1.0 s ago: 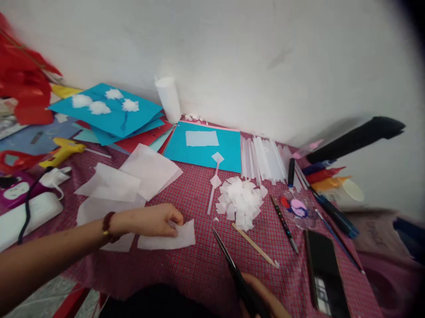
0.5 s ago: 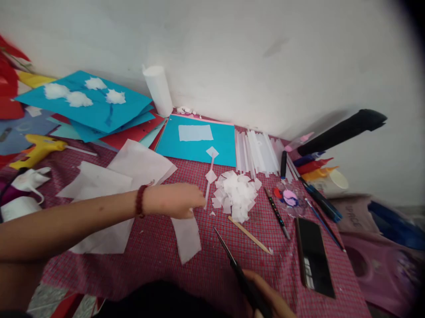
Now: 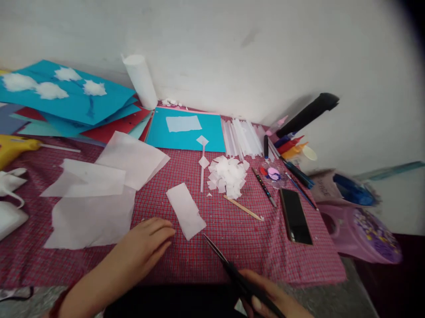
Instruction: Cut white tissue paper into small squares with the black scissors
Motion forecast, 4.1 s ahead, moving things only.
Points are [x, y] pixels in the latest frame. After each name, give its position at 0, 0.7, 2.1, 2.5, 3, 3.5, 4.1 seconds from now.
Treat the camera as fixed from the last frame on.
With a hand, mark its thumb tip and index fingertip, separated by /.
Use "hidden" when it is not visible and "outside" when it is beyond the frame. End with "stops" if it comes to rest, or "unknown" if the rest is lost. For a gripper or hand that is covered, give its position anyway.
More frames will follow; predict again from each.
black scissors: hidden [210, 253] [199, 236] [199, 236] [192, 227] [190, 225] [193, 226]
left hand: [167, 240]/[176, 238] [178, 231]/[193, 222] [185, 237]/[189, 246] [187, 238]/[190, 246] [190, 245]/[192, 250] [190, 246]/[192, 251] [190, 258]/[197, 244]

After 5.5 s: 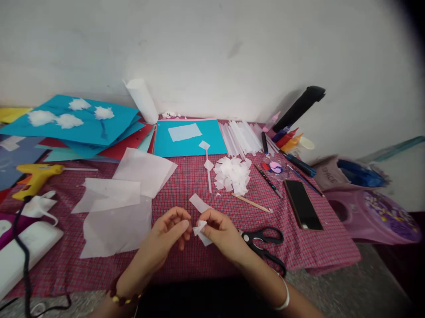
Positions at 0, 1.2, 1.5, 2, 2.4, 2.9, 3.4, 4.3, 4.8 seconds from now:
black scissors: [256, 242] [256, 242] [256, 242] [256, 242] [256, 242] [256, 242] [256, 242] [255, 241] [287, 224]
folded white tissue paper piece: [199, 203] [199, 203] [199, 203] [192, 201] [202, 215] [213, 216] [238, 203] [210, 225] [220, 186]
white tissue paper strip: [203, 233] [215, 239] [224, 240] stops
white tissue paper strip: hidden [169, 226] [167, 218] [158, 208] stops
left hand: [189, 222]/[190, 223] [155, 215]/[145, 227] [151, 205]/[148, 209] [171, 219]/[175, 216] [196, 218]/[193, 226] [205, 220]/[205, 230] [149, 221]/[146, 209] [206, 229]/[202, 241] [214, 185]/[217, 180]
right hand: [197, 225]/[200, 227] [234, 235]/[238, 244] [247, 244]/[246, 244] [196, 199]/[197, 203] [203, 210]/[202, 210] [216, 210]/[218, 214] [253, 192]/[254, 196] [275, 255]/[256, 233] [299, 246]/[263, 234]

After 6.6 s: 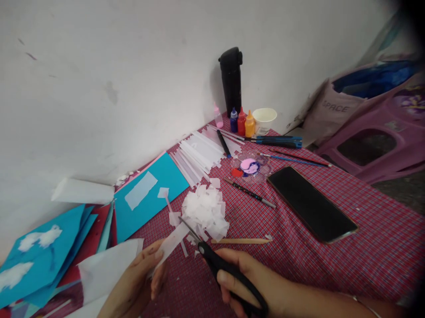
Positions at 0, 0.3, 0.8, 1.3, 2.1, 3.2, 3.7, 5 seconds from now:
black scissors: [210, 256] [211, 249] [210, 252] [212, 242] [207, 250] [207, 247] [210, 245] [213, 249]
folded white tissue paper piece: [172, 241] [165, 232] [177, 231] [179, 224] [185, 228] [184, 222] [189, 221] hidden
left hand: [167, 248]/[173, 251] [166, 236]/[157, 265] [178, 232]/[175, 251] [176, 225]/[173, 232] [187, 225]/[184, 233] [187, 218]/[184, 225] [193, 216]/[188, 224] [219, 316]/outside
right hand: [213, 275]/[207, 270] [222, 264]/[211, 270] [218, 265]/[208, 268] [222, 257]/[213, 262] [219, 265]/[213, 268] [219, 263]/[214, 267] [218, 260]/[217, 258] [236, 258]/[216, 253]

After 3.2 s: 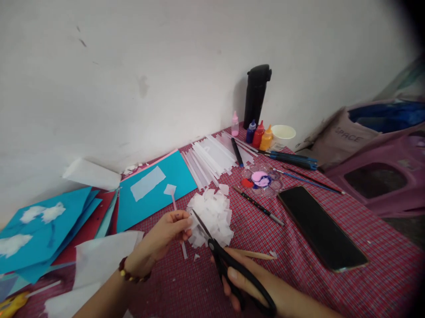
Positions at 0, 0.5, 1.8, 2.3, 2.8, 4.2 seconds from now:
black scissors: [218, 252] [221, 250] [228, 244] [212, 258] [212, 252] [218, 238]
white tissue paper strip: hidden outside outside [163, 228] [169, 234] [182, 226]
left hand: [196, 219]/[190, 225] [201, 218]/[194, 225] outside [171, 227]/[176, 217] [181, 234]/[188, 228] [194, 217]/[189, 221]
right hand: [226, 270]/[217, 273] [226, 267]/[220, 265] [247, 269]/[222, 259] [222, 286]/[209, 260] [220, 275]/[209, 258] [227, 252]/[222, 257]

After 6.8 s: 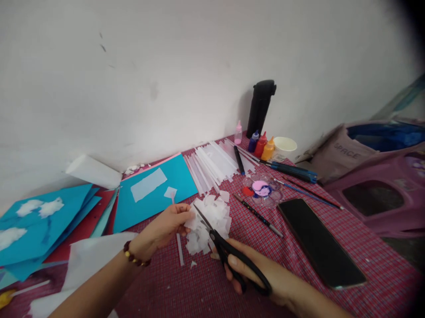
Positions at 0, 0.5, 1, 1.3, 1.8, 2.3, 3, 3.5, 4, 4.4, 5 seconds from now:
black scissors: [219, 243] [222, 241] [219, 242] [220, 238] [223, 239] [221, 241] [223, 238] [226, 258] [209, 291] [210, 290] [209, 295]
white tissue paper strip: [191, 217] [186, 205] [186, 208] [192, 214] [197, 210] [195, 210] [195, 211] hidden hidden hidden hidden
white tissue paper strip: hidden hidden hidden hidden hidden hidden hidden outside outside outside [121, 314]
left hand: [199, 215]/[192, 220] [186, 210]/[195, 204] [190, 204]/[185, 208] [195, 211]/[190, 216] [199, 208]/[195, 210] [198, 210]/[193, 210] [200, 211]/[198, 210] [99, 269]/[108, 261] outside outside [127, 310]/[143, 287]
right hand: [228, 259]/[219, 262] [246, 245]/[221, 264] [235, 260]/[219, 250] [233, 262]/[221, 262] [233, 262]/[221, 259] [232, 263]/[218, 259] [243, 250]/[221, 257] [251, 270]/[220, 275] [228, 302]/[210, 302] [226, 306]/[207, 297] outside/[208, 290]

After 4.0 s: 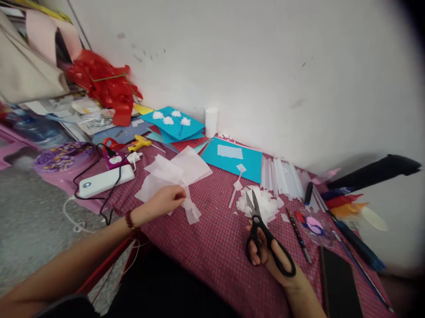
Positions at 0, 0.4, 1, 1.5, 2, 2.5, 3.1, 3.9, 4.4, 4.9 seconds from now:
black scissors: [258, 225] [259, 226] [257, 226] [262, 219] [273, 216] [275, 215] [273, 216] stops
white tissue paper strip: [190, 206] [191, 208] [218, 189] [237, 191] [248, 188] [250, 181] [250, 191] [253, 178] [258, 188] [259, 188]
left hand: [182, 199]/[185, 202] [185, 203]/[185, 204] [227, 190]/[233, 190] [241, 193]/[250, 194] [258, 190]/[260, 193] [259, 181]/[252, 181] [260, 191]/[254, 192] [261, 177]/[253, 176] [262, 192]/[255, 189] [264, 192]/[257, 189]
right hand: [272, 238]/[251, 230] [269, 238]/[250, 228] [274, 249]/[251, 226] [275, 234]/[252, 222] [284, 226]/[261, 220] [287, 225]/[265, 221] [283, 225]/[261, 221] unknown

